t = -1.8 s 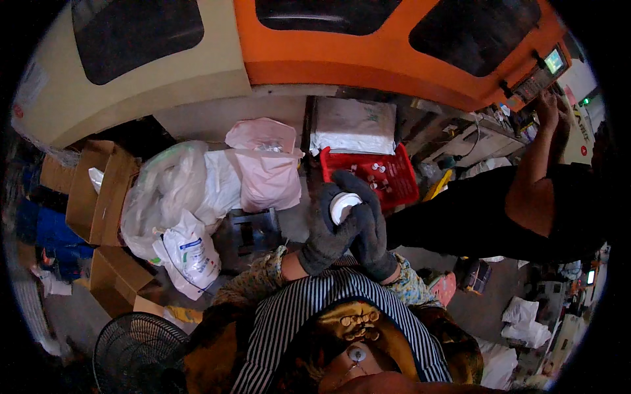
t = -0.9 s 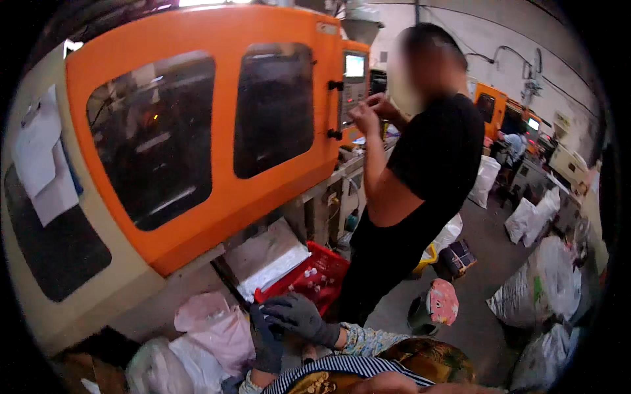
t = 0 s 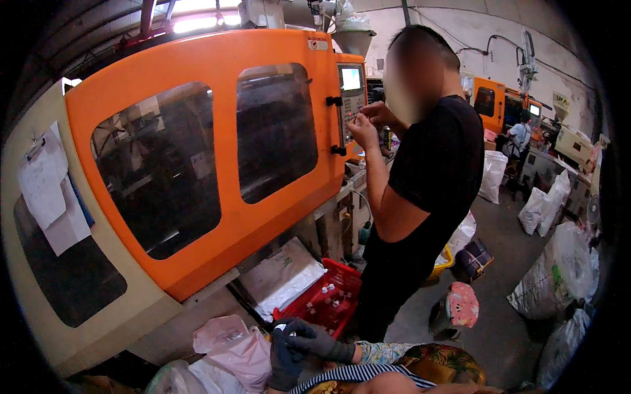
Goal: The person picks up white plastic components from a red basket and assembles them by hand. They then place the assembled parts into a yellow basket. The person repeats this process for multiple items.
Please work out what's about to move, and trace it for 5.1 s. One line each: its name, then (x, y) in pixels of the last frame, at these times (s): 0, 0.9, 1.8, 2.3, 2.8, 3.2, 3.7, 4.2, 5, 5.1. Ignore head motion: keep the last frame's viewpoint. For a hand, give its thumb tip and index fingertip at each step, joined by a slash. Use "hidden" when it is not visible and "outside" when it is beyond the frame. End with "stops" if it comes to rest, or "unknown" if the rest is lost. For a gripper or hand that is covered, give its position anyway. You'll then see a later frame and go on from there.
white threaded plastic cap: (283, 329) (288, 328) (345, 367) (329, 367) (285, 343) (274, 356) (270, 352) (267, 351) (275, 338) (308, 357)
left hand: (277, 331)/(290, 324) (283, 328)/(284, 316) (309, 351)/(320, 339) (312, 359)/(312, 347) (291, 345)/(284, 337) (279, 351)/(271, 342) (259, 346)/(266, 337) (259, 348)/(262, 342) (265, 341)/(277, 331) (286, 359)/(299, 349)
right hand: (290, 339)/(283, 332) (292, 329)/(283, 314) (330, 369)/(317, 338) (322, 370)/(301, 338) (289, 342)/(276, 324) (281, 349)/(266, 336) (276, 348)/(262, 339) (270, 355)/(256, 326) (281, 337)/(264, 314) (297, 359)/(275, 324)

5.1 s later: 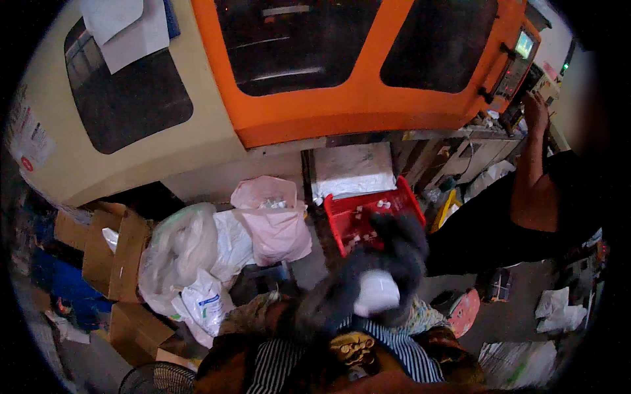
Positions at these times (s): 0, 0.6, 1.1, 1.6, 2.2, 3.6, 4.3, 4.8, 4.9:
white threaded plastic cap: (376, 293) (374, 370) (309, 318) (297, 264) (271, 236) (267, 234) (267, 238) stops
right hand: (373, 296)/(376, 241) (360, 351)/(363, 295) (318, 316)/(311, 300) (303, 304)/(286, 295) (282, 198)/(280, 191) (284, 214)/(283, 213) (289, 216)/(288, 210) stops

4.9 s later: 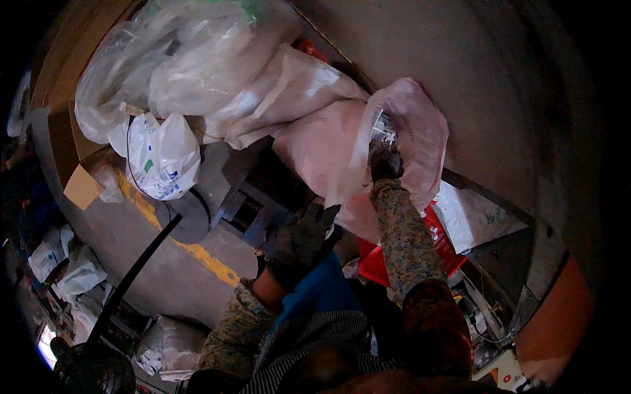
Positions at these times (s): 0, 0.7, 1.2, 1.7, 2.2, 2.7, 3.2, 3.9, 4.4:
white threaded plastic cap: (329, 230) (329, 230) (343, 325) outside outside outside outside outside outside
round white plastic lid: hidden hidden (390, 180) (384, 339) outside outside outside hidden hidden
left hand: (337, 232)/(335, 203) (342, 230)/(335, 201) (334, 252)/(330, 221) outside outside outside outside outside outside
right hand: (376, 150)/(385, 141) (374, 150)/(382, 146) (400, 187)/(392, 185) outside outside outside outside unknown

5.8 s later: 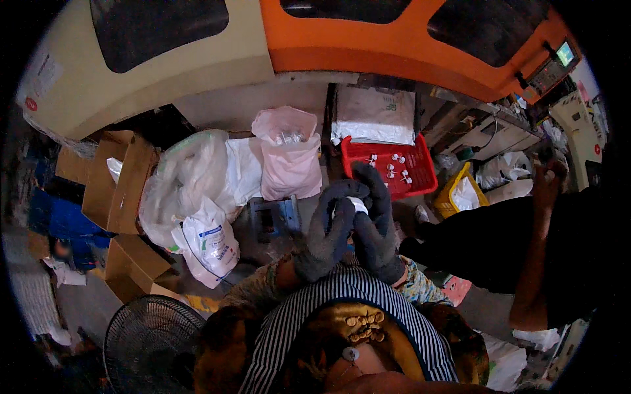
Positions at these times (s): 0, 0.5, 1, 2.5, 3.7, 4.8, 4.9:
white threaded plastic cap: (350, 208) (351, 235) hidden (299, 142) hidden hidden hidden
round white plastic lid: (360, 207) (360, 234) hidden (371, 224) (351, 216) (337, 214) (336, 217)
left hand: (351, 212)/(352, 194) (346, 234)/(348, 219) (321, 215)/(332, 205) (303, 143)/(301, 136) (309, 139)/(308, 134) (324, 191)/(321, 191) (320, 194)/(318, 195)
right hand: (356, 217)/(363, 170) (360, 249)/(344, 215) (328, 242)/(332, 188) (371, 222)/(371, 218) (352, 214)/(353, 211) (342, 212)/(338, 213) (341, 214)/(337, 215)

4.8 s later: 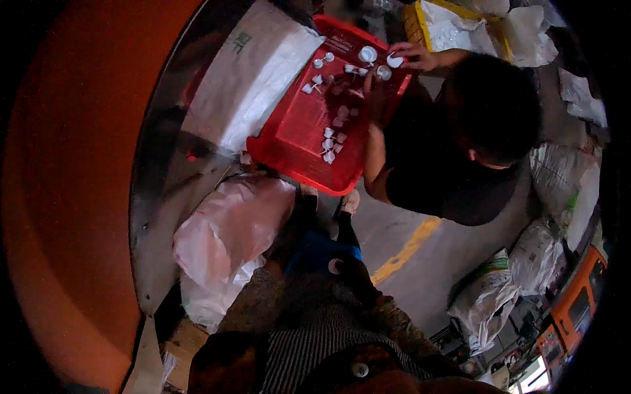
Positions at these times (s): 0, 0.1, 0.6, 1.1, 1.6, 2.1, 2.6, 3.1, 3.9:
round white plastic lid: (335, 266) (336, 265) (341, 264) (352, 262) hidden hidden hidden hidden hidden
left hand: (299, 230)/(297, 224) (300, 232)/(298, 226) (304, 240)/(299, 232) (306, 238)/(305, 231) (153, 337)/(137, 326) unknown
right hand: (337, 263)/(335, 256) (338, 262)/(336, 254) (340, 261)/(338, 255) (354, 258)/(352, 253) (416, 257)/(414, 252) (398, 242)/(399, 233) (399, 255)/(402, 243) (396, 238)/(396, 234) (392, 241)/(395, 239)

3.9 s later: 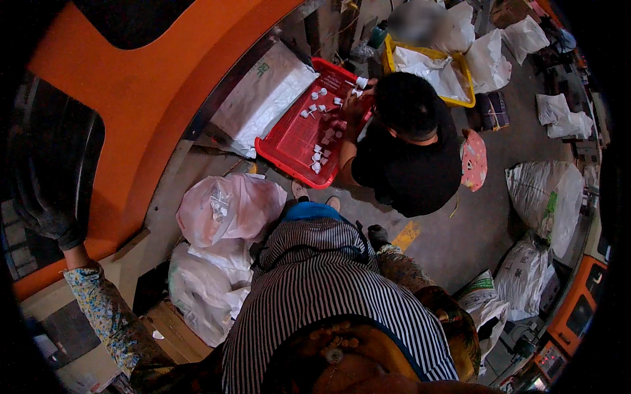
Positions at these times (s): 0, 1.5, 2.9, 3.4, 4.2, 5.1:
round white plastic lid: hidden hidden hidden (347, 212) (322, 149) hidden
pair of white caps joined by a sprue: (360, 87) (360, 87) (353, 92) (337, 99) (330, 145) (331, 166)
left hand: (49, 173)/(33, 164) (48, 175)/(32, 166) (353, 82)/(345, 74) (329, 102)/(332, 98) (323, 153)/(322, 141) (315, 163)/(321, 156)
right hand: (365, 232)/(368, 232) (363, 231)/(366, 229) (323, 290)/(320, 290) (346, 213)/(351, 209) (323, 152)/(328, 146) (322, 165)/(324, 160)

